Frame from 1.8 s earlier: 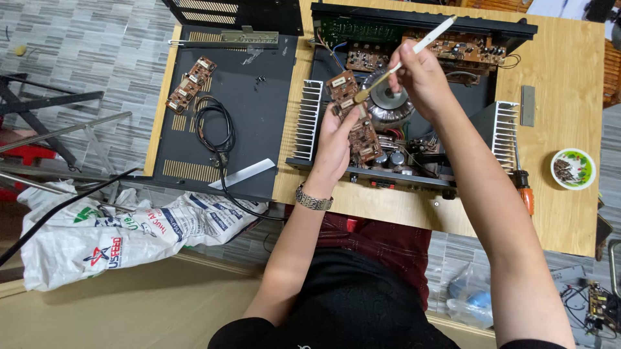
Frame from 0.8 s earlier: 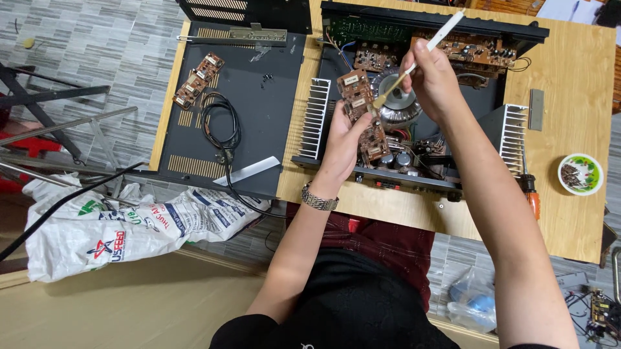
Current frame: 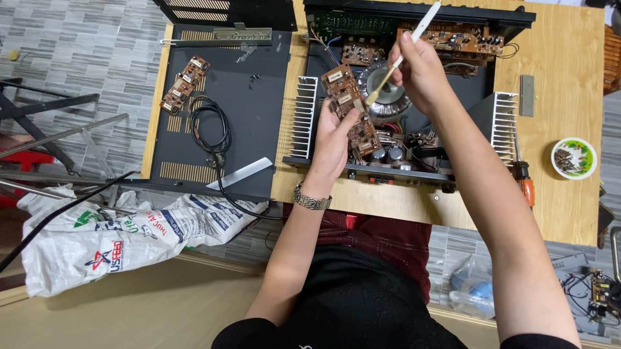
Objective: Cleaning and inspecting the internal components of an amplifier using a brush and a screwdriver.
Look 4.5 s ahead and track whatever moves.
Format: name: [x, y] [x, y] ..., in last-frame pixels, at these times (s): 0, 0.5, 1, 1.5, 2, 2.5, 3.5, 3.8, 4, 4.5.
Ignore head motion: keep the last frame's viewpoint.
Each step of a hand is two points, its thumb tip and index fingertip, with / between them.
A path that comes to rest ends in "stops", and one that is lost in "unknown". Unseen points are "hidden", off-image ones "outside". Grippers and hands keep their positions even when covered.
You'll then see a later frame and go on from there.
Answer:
white-handled toothbrush: [403, 54] [395, 59] [398, 53] [396, 54] [394, 59] [392, 63] [398, 76] stops
left hand: [357, 109]/[348, 92] [356, 110]/[345, 93] [353, 108]/[347, 92] [350, 109]/[345, 94] [351, 108]/[346, 94] [353, 111]/[343, 96] [356, 115]/[358, 99] [353, 113]/[359, 102] [352, 113]/[356, 100] [351, 114]/[354, 98]
right hand: [400, 36]/[394, 61] [388, 46]/[384, 70] [397, 36]/[386, 58] [396, 36]/[385, 61] [390, 43]/[384, 68] [388, 47]/[380, 73] [398, 64]/[383, 88] stops

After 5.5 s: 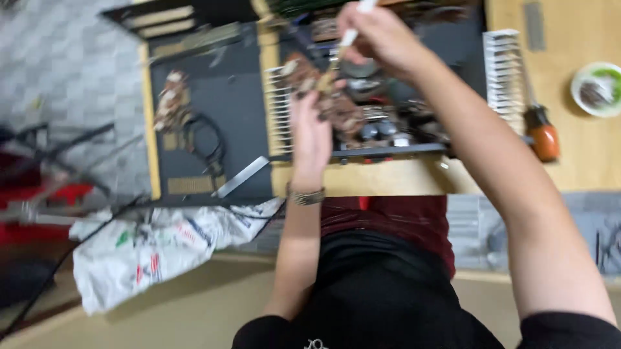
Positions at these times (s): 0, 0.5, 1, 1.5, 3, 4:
white-handled toothbrush: [347, 41] [341, 39] [341, 40] [341, 40] [344, 25] outside
left hand: [318, 91]/[315, 77] [281, 84]/[312, 68] [285, 84]/[316, 67] [292, 84]/[321, 69] [288, 88]/[302, 67] [289, 89]/[303, 68]
right hand: [349, 16]/[344, 35] [334, 35]/[334, 47] [340, 12]/[333, 45] [338, 15]/[337, 38] outside/[349, 15] outside

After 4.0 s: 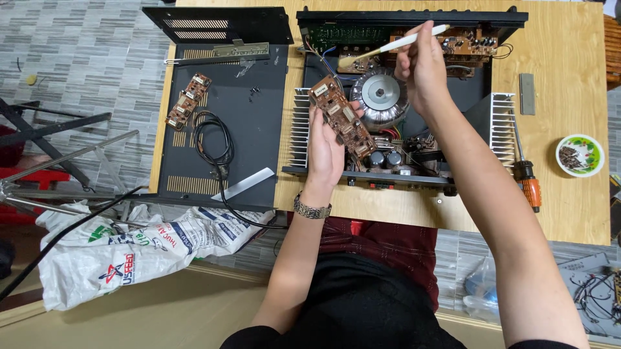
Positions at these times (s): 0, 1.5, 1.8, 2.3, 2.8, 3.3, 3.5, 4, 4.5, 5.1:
white-handled toothbrush: [393, 46] [372, 71] [371, 74] [365, 78] [370, 73] [389, 62] [381, 70] [374, 81] [380, 77] [370, 87]
left hand: [317, 110]/[332, 94] [320, 108]/[347, 96] [318, 109]/[349, 100] [316, 109]/[346, 99] [317, 109]/[349, 100] [320, 109]/[351, 99] [321, 109]/[353, 102] [320, 109]/[349, 98] [319, 110]/[350, 101] [317, 110]/[344, 100]
right hand: [427, 22]/[405, 43] [386, 44]/[378, 61] [384, 47]/[374, 63] [378, 51]/[369, 66] [384, 44]/[372, 64] [408, 28]/[392, 50] [396, 36]/[383, 61] [382, 47]/[374, 72] [388, 45]/[379, 67] [376, 56]/[372, 77]

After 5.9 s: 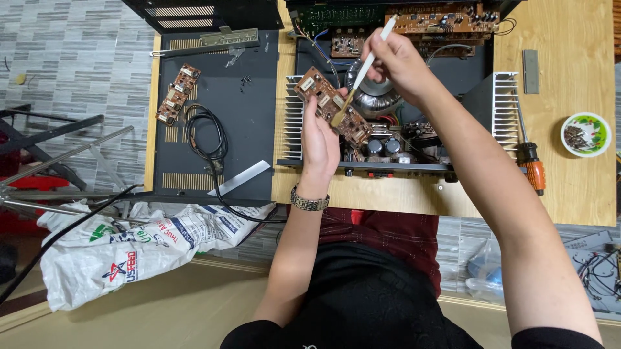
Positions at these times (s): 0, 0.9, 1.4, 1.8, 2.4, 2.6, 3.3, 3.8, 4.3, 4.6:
white-handled toothbrush: [364, 71] [364, 71] [365, 61] [367, 57] [362, 65] [370, 63] [381, 58] [376, 61] [385, 52] [361, 82]
right hand: [372, 36]/[365, 57] [368, 36]/[362, 61] [375, 29]/[367, 48] [382, 22]/[370, 42] [370, 33]/[362, 53] [378, 30]/[369, 53] [392, 15]/[381, 44] [381, 25]/[374, 50] [396, 13]/[383, 42] [360, 50]/[359, 75]

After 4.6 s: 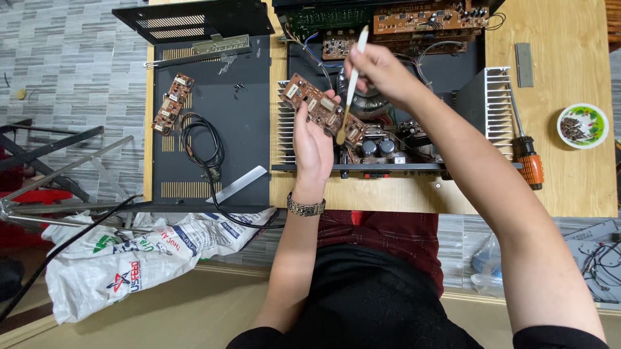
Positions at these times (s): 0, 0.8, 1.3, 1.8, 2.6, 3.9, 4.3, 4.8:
white-handled toothbrush: [352, 84] [375, 56] [372, 60] [363, 76] [385, 56] [362, 68] [360, 71] [352, 72]
left hand: [302, 104]/[323, 91] [303, 106]/[320, 92] [299, 107]/[315, 92] [294, 108]/[309, 92] stops
right hand: [349, 53]/[350, 78] [381, 17]/[372, 47] [374, 22]/[368, 52] [359, 38]/[358, 66] [391, 10]/[381, 43] [363, 36]/[360, 56] [361, 37]/[356, 60] [354, 41]/[352, 62]

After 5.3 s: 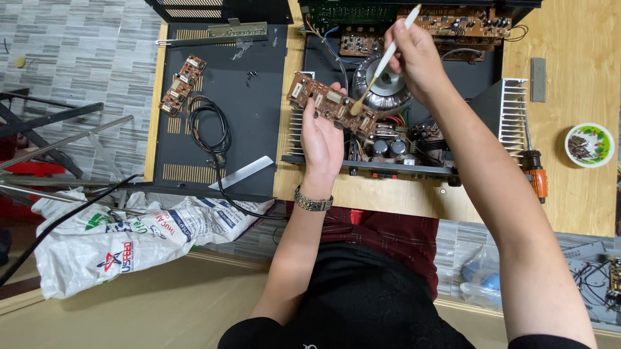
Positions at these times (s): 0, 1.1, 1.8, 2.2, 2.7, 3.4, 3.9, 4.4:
white-handled toothbrush: [386, 59] [367, 76] [367, 70] [366, 70] [373, 70] [385, 53] [383, 50] [384, 40]
left hand: [309, 100]/[328, 85] [311, 99]/[326, 83] [312, 99]/[336, 81] [311, 96]/[336, 75] [310, 91]/[335, 72] [311, 91]/[334, 72] [316, 91]/[343, 70] [319, 93]/[347, 76]
right hand: [394, 23]/[387, 48] [377, 44]/[371, 63] [379, 40]/[372, 56] [376, 42]/[368, 60] [382, 37]/[378, 57] [401, 19]/[390, 39] [403, 19]/[390, 37] [412, 9]/[393, 27]

